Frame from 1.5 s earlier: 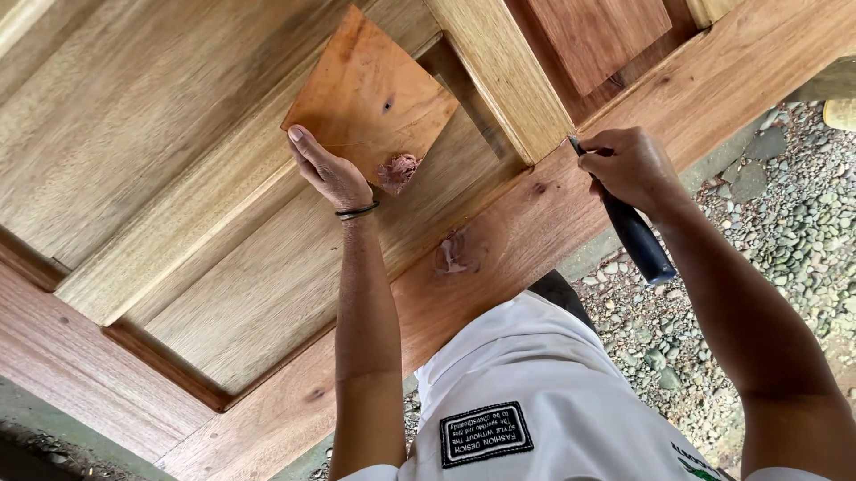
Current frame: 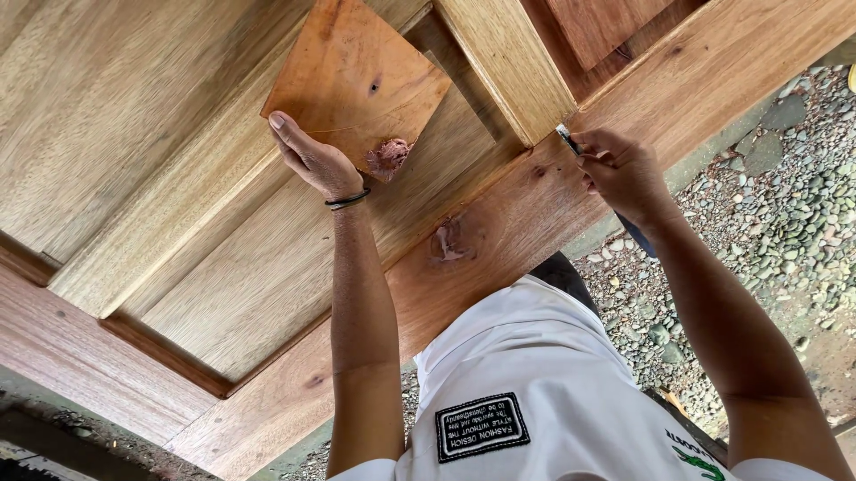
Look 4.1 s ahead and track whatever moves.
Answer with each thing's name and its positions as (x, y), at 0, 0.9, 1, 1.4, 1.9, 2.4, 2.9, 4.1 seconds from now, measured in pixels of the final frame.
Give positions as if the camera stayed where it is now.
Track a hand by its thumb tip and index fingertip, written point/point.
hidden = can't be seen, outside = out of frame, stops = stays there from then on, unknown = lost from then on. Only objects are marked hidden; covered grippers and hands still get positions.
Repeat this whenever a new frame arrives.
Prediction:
putty knife with black handle: (611, 195) (604, 202) (604, 200) (582, 216) (605, 207) (593, 200) (595, 231) (593, 213)
right hand: (581, 163)/(576, 141) (577, 147)/(574, 133) (575, 145)/(572, 131) (556, 162)/(551, 155) (574, 164)/(569, 147) (568, 168)/(563, 150) (561, 184)/(555, 169) (564, 177)/(556, 157)

